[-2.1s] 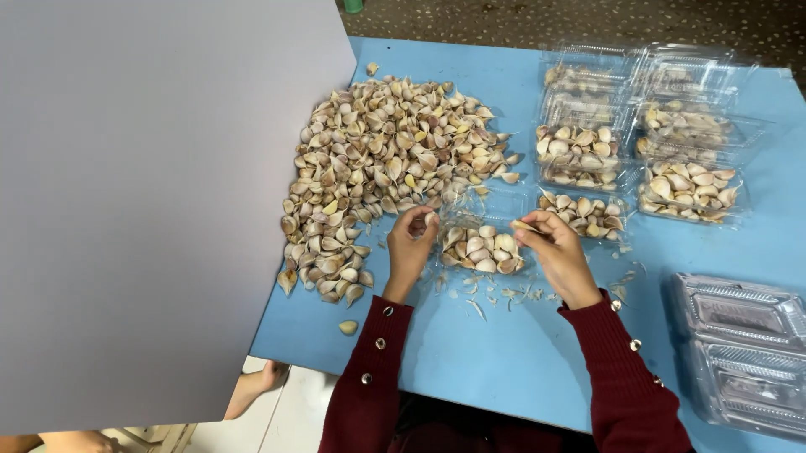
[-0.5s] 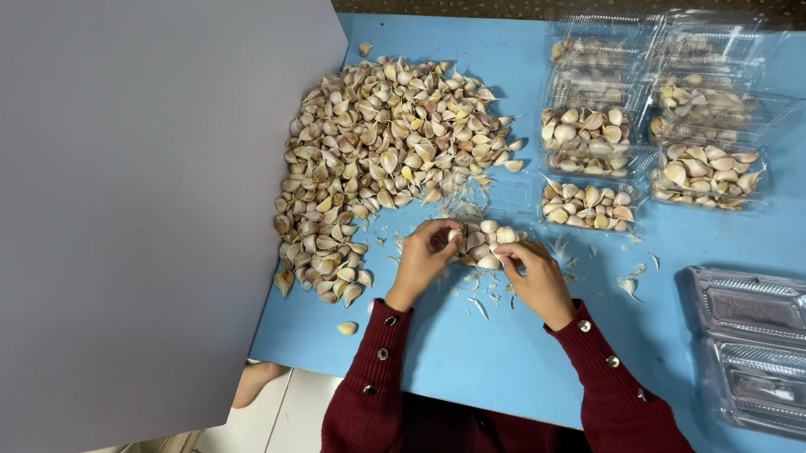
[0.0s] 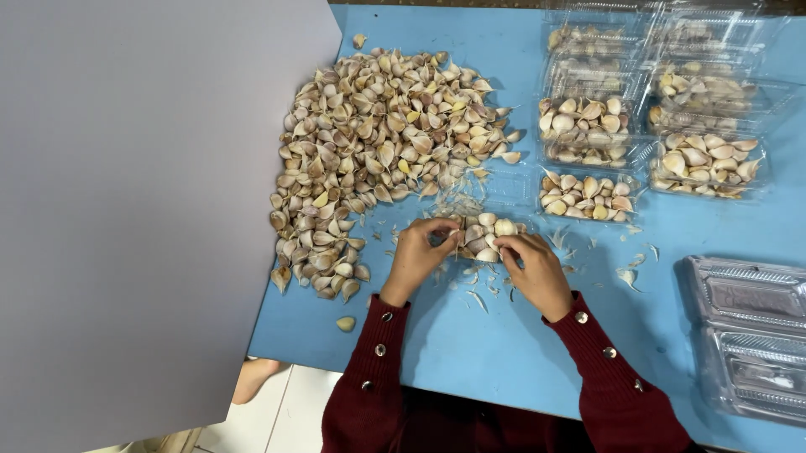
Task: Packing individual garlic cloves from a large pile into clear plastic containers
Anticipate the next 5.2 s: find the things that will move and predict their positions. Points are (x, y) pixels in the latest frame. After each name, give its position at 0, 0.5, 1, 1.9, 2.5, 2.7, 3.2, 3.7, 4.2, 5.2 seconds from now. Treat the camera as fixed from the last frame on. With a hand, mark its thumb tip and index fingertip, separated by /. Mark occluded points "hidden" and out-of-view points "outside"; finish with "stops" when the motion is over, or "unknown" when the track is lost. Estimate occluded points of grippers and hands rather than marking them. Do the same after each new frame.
pinkish garlic clove: hidden hidden hidden hidden hidden hidden (376, 209) (428, 213) (447, 218) (453, 223)
small pinkish garlic clove: hidden hidden hidden hidden hidden hidden (410, 257) (542, 224) (535, 227) (526, 234)
left hand: (458, 235)/(459, 227) (458, 259)/(468, 238) (465, 256)/(470, 246) (361, 217)/(356, 202) (339, 228)/(338, 216) (341, 220)/(334, 208) (382, 205)/(378, 201) (436, 218)/(430, 205) (445, 226)/(447, 212) (451, 231)/(447, 219)
right hand: (506, 250)/(496, 244) (503, 253)/(497, 249) (502, 254)/(499, 250) (463, 258)/(451, 256) (375, 277)/(360, 273) (376, 278)/(361, 270) (407, 264)/(402, 254) (536, 233)/(539, 212) (532, 233)/(533, 216) (527, 239)/(524, 228)

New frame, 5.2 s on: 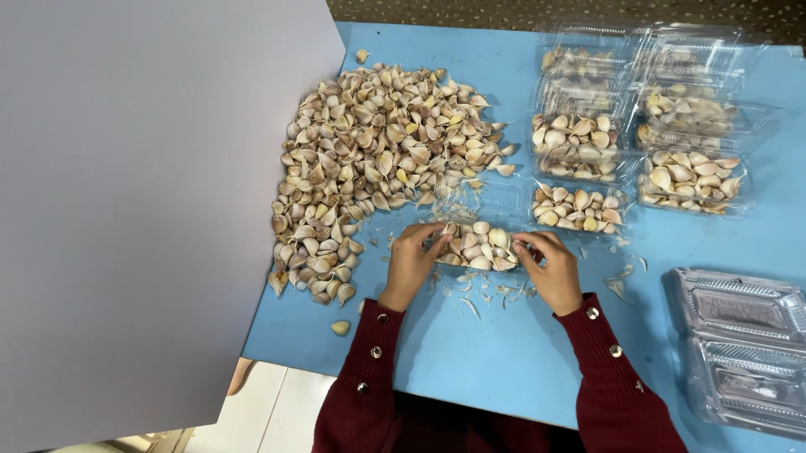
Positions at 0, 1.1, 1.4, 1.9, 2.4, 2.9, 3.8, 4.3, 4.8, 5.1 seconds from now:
left hand: (447, 237)/(443, 225) (442, 236)/(442, 217) (449, 239)/(451, 228) (449, 245)/(457, 231) (445, 249)/(450, 239) (447, 262)/(453, 249) (436, 258)/(447, 235) (441, 249)/(450, 234) (443, 251)/(445, 244) (439, 249)/(444, 235)

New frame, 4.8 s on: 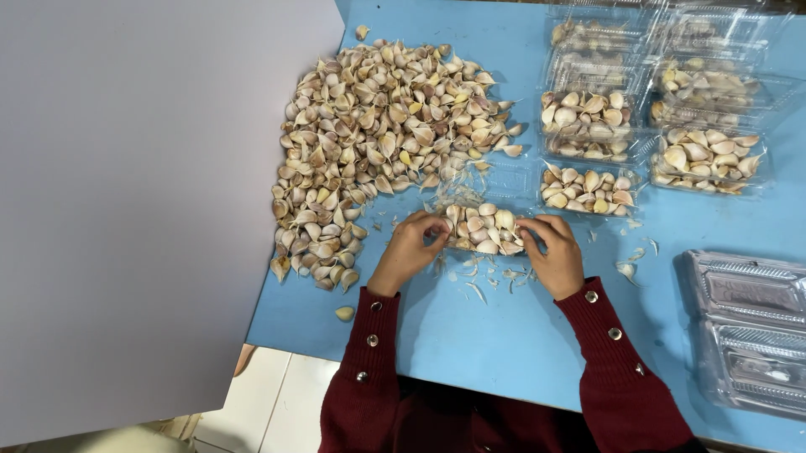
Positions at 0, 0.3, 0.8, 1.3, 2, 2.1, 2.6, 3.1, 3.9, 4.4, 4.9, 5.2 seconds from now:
cream garlic clove: hidden hidden hidden hidden hidden hidden hidden hidden hidden (366, 223) (386, 208) (419, 209)
white garlic clove: hidden hidden hidden hidden hidden hidden hidden hidden hidden hidden (448, 202) (507, 205)
left hand: (447, 237)/(449, 229) (443, 235)/(448, 220) (446, 238)/(451, 225) (423, 220)/(430, 207) (368, 208)/(367, 192) (369, 209)/(368, 193) (352, 215)/(354, 202) (317, 223)/(322, 209) (350, 243)/(353, 227) (367, 219)/(365, 201) (390, 213)/(385, 190) (432, 216)/(422, 198)
right hand: (527, 231)/(518, 221) (527, 231)/(523, 222) (530, 231)/(526, 225) (531, 229)/(524, 223) (490, 221)/(482, 216) (468, 225)/(460, 218) (410, 251)/(402, 248) (383, 254)/(373, 247) (368, 276)/(363, 279) (396, 225)/(388, 225) (448, 212)/(444, 194) (504, 216)/(505, 199)

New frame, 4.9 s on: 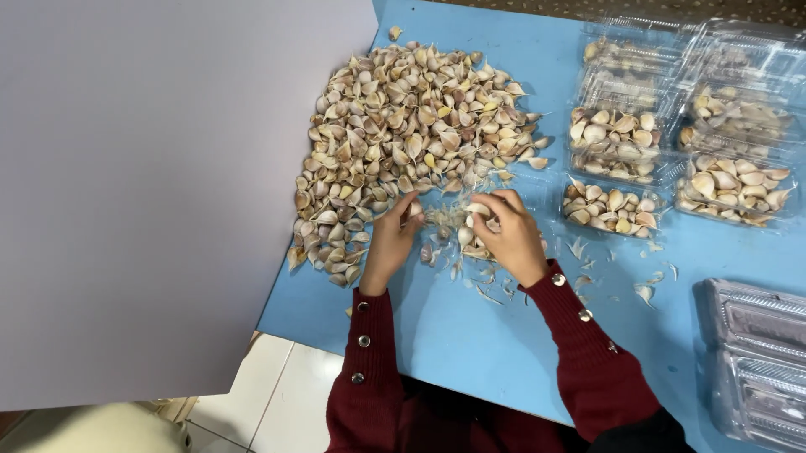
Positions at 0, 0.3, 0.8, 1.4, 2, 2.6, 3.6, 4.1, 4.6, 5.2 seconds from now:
cream garlic clove: (414, 209) (447, 213) (482, 210) (485, 218) (489, 225) (503, 232) hidden hidden hidden hidden
white garlic clove: (479, 209) (538, 217) (565, 215) (531, 222) (520, 226) stops
left hand: (418, 214)/(414, 191) (460, 221)/(451, 202) (494, 217)/(490, 197) (492, 226)/(490, 205) (497, 234)/(489, 223) (505, 243)/(503, 233) (503, 252)/(501, 251) (476, 228)/(485, 223) (495, 256)/(498, 225) (487, 237)/(487, 212)
right hand: (476, 218)/(474, 200) (532, 228)/(535, 211) (553, 221)/(562, 208) (528, 232)/(533, 216) (514, 234)/(518, 225) (555, 218)/(549, 211) (528, 234)/(523, 226) (507, 251)/(500, 247) (503, 255)/(500, 248) (549, 229)/(532, 221)

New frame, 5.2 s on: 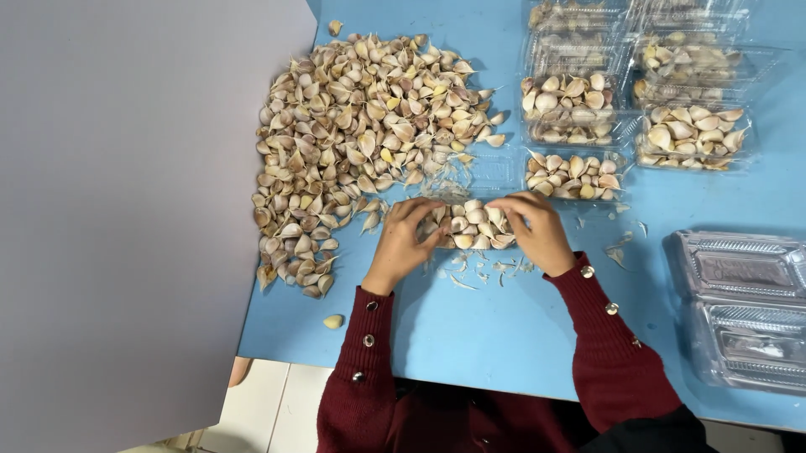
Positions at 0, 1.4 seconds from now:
left hand: (447, 230)/(443, 204) (436, 231)/(438, 226)

